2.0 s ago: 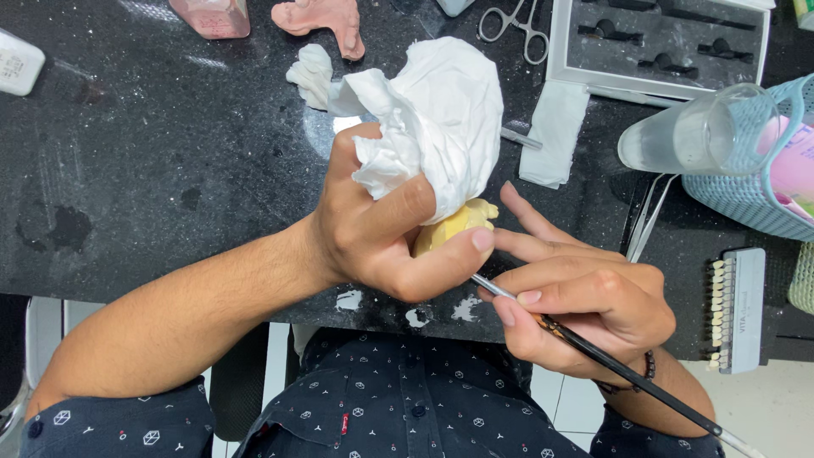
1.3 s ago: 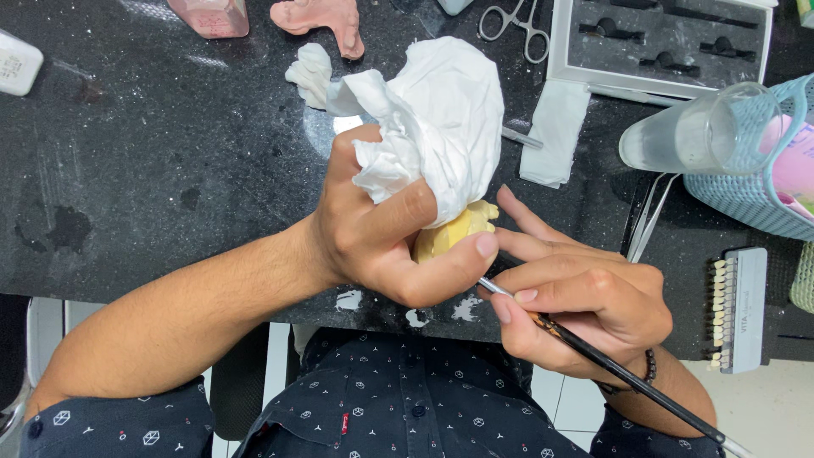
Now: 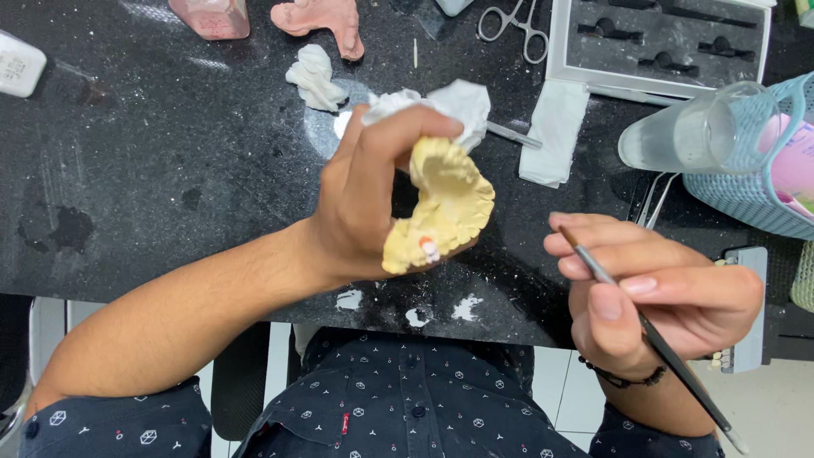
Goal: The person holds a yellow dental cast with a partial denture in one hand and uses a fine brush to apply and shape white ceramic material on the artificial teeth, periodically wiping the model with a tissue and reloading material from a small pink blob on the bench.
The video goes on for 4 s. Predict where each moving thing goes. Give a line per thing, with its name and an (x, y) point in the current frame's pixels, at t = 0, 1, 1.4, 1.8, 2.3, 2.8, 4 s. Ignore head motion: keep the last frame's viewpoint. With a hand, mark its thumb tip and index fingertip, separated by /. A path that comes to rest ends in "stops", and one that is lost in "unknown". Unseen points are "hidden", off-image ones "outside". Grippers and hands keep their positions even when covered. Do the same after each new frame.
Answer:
yellow dental cast: (443, 206) (473, 217) (473, 217) (470, 193) (480, 196) (457, 164) (369, 97)
fine black-handled brush: (649, 331) (535, 311) (564, 327) (616, 344) (619, 329) (772, 210) (638, 238)
large crumpled white tissue: (439, 107) (538, 206) (499, 188) (487, 135) (496, 114) (491, 80) (418, 34)
left hand: (481, 207)/(448, 134) (452, 268)/(529, 185) (457, 272)/(529, 190) (498, 244)/(508, 113) (514, 228)/(509, 138) (497, 183)/(476, 85) (424, 94)/(344, 7)
right hand: (601, 274)/(645, 263) (476, 269)/(508, 262) (510, 260)/(532, 255) (518, 284)/(547, 272) (510, 258)/(550, 261) (694, 233)/(721, 217) (600, 190)/(612, 189)

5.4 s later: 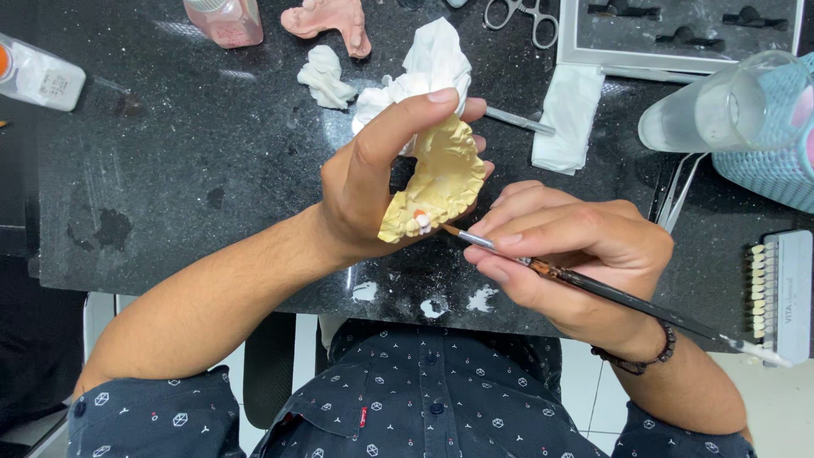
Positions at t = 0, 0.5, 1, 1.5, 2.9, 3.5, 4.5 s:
yellow dental cast: (440, 181) (452, 184) (456, 188) stops
fine black-handled brush: (605, 291) (612, 323) stops
large crumpled white tissue: (420, 74) (439, 79) (443, 83) stops
left hand: (481, 183)/(439, 102) (488, 191)/(459, 108) (489, 195)/(462, 116) (491, 198)/(464, 124) stops
right hand: (490, 268)/(506, 245) (488, 264)/(511, 252) (492, 269)/(520, 254) stops

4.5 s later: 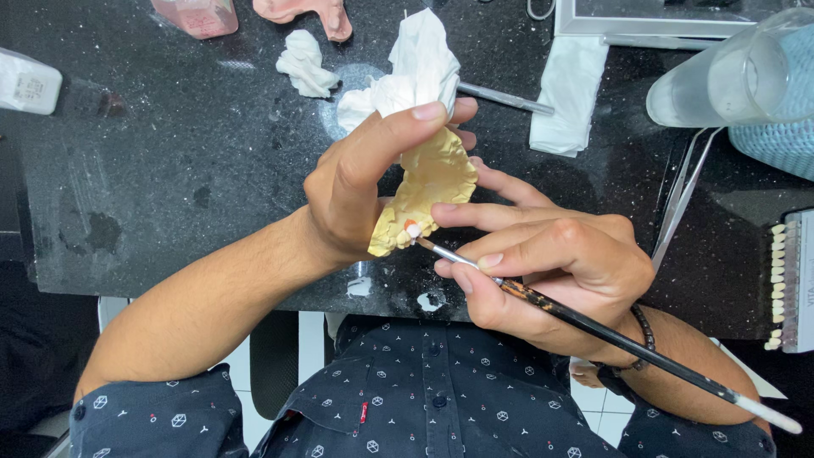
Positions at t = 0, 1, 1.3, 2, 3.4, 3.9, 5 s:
yellow dental cast: (427, 190) (406, 106) (388, 92) (350, 84) (449, 208) (456, 215) (459, 215)
fine black-handled brush: (604, 332) outside outside (620, 223) (685, 343) stops
large crumpled white tissue: (407, 74) (414, 41) (403, 43) (385, 66) (473, 112) (487, 120) (488, 120)
left hand: (467, 192)/(427, 115) (451, 159)/(398, 35) (446, 138)/(359, 26) (447, 151)/outside (498, 245)/(490, 131) (503, 254)/(496, 142) (504, 255)/(494, 144)
right hand: (461, 272)/(494, 256) outside outside (581, 174)/(595, 159) (532, 251)/(574, 239) (523, 248)/(574, 231) (522, 246)/(576, 236)

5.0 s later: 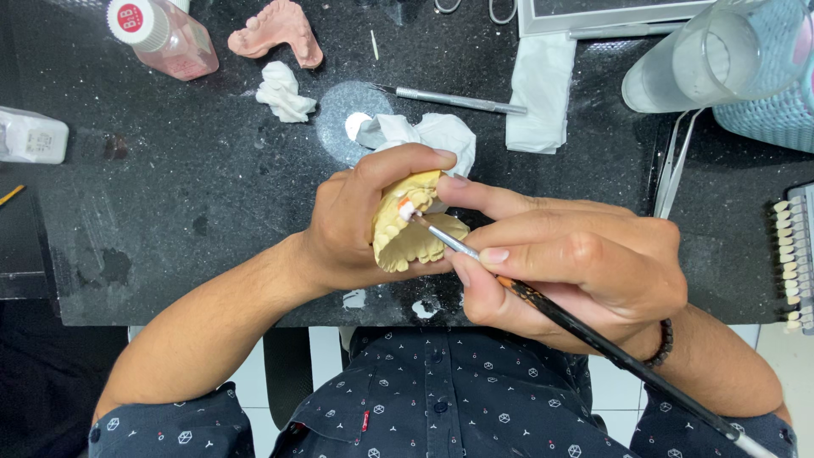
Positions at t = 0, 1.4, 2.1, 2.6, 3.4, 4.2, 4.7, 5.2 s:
yellow dental cast: (411, 226) (411, 230) (409, 232) (376, 210) (202, 113) (274, 164) (307, 199) (339, 213)
fine black-handled brush: (598, 341) (593, 338) (611, 338) (790, 46) outside (605, 191) (641, 230) (734, 246)
large crumpled white tissue: (427, 135) (429, 138) (441, 146) (439, 206) (288, 76) (321, 132) (341, 143) (377, 203)
left hand: (464, 260)/(431, 158) (465, 264)/(433, 162) (466, 277)/(437, 165) (439, 285)/(427, 151) (328, 133)/outside (387, 204)/(260, 75) (404, 230)/(296, 118) (397, 269)/(358, 139)
right hand: (455, 253)/(493, 241) (457, 260)/(488, 238) (481, 260)/(522, 241) (739, 131)/(776, 120) outside (567, 151)/(580, 161) (590, 172)/(602, 195) (657, 217)/(695, 203)

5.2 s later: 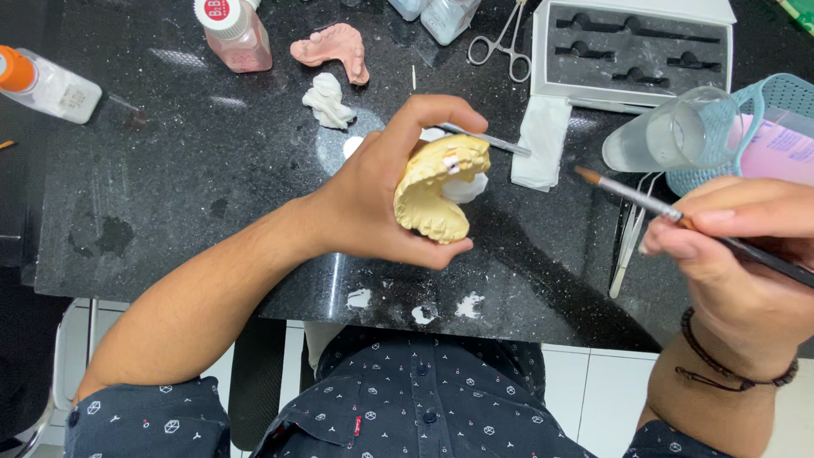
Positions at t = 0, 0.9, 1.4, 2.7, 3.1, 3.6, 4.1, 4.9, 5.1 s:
yellow dental cast: (430, 191) (455, 218) stops
fine black-handled brush: (725, 238) (585, 284) (587, 282) (581, 284) (580, 284) (583, 283) (590, 282) stops
large crumpled white tissue: (464, 186) (481, 215) stops
left hand: (462, 246)/(469, 131) (479, 274)/(488, 170) (479, 274)/(491, 172) (481, 274)/(491, 172) (482, 274)/(490, 172) (477, 267)/(490, 172) stops
right hand: (673, 218)/(700, 209) (514, 235)/(553, 222) (511, 235)/(550, 216) (508, 240)/(547, 220) (508, 237)/(547, 219) (515, 235)/(552, 220) (522, 228)/(547, 216) (520, 229)/(548, 222) (525, 233)/(553, 221)

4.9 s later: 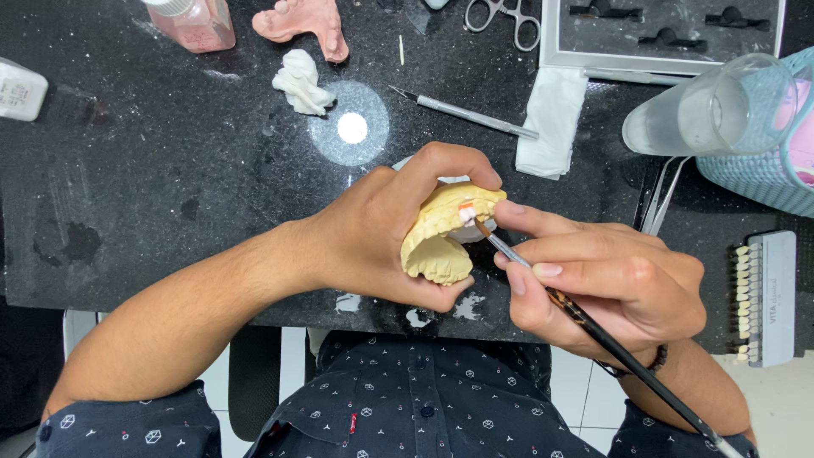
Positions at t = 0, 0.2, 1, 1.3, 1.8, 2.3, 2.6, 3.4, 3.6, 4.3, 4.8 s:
yellow dental cast: (440, 233) (441, 233) (243, 64) (268, 66) (280, 76) (307, 84) (388, 160) (421, 219) stops
fine black-handled brush: (600, 333) (603, 334) (593, 204) (588, 190) (577, 193) (606, 197) (645, 263) (521, 296) (514, 294) (513, 292) (570, 289)
large crumpled white tissue: (468, 234) (468, 234) (346, 47) (343, 43) (332, 48) (355, 68) (444, 188) (443, 220) stops
left hand: (462, 282)/(481, 179) (463, 288)/(483, 179) (353, 87)/(248, 18) (363, 85)/(265, 36) (381, 96)/(277, 45) (409, 133)/(306, 21) (446, 255)/(433, 100) (460, 305)/(464, 177) (458, 304)/(462, 175) unknown
right hand: (514, 257)/(549, 253) (522, 261)/(557, 251) (475, 185)/(493, 185) (470, 186)/(491, 185) (462, 190)/(480, 190) (498, 175)/(522, 177) (581, 223)/(630, 209) (467, 260)/(498, 242) (466, 256)/(493, 240) (464, 253)/(491, 239) (519, 242)/(535, 222)

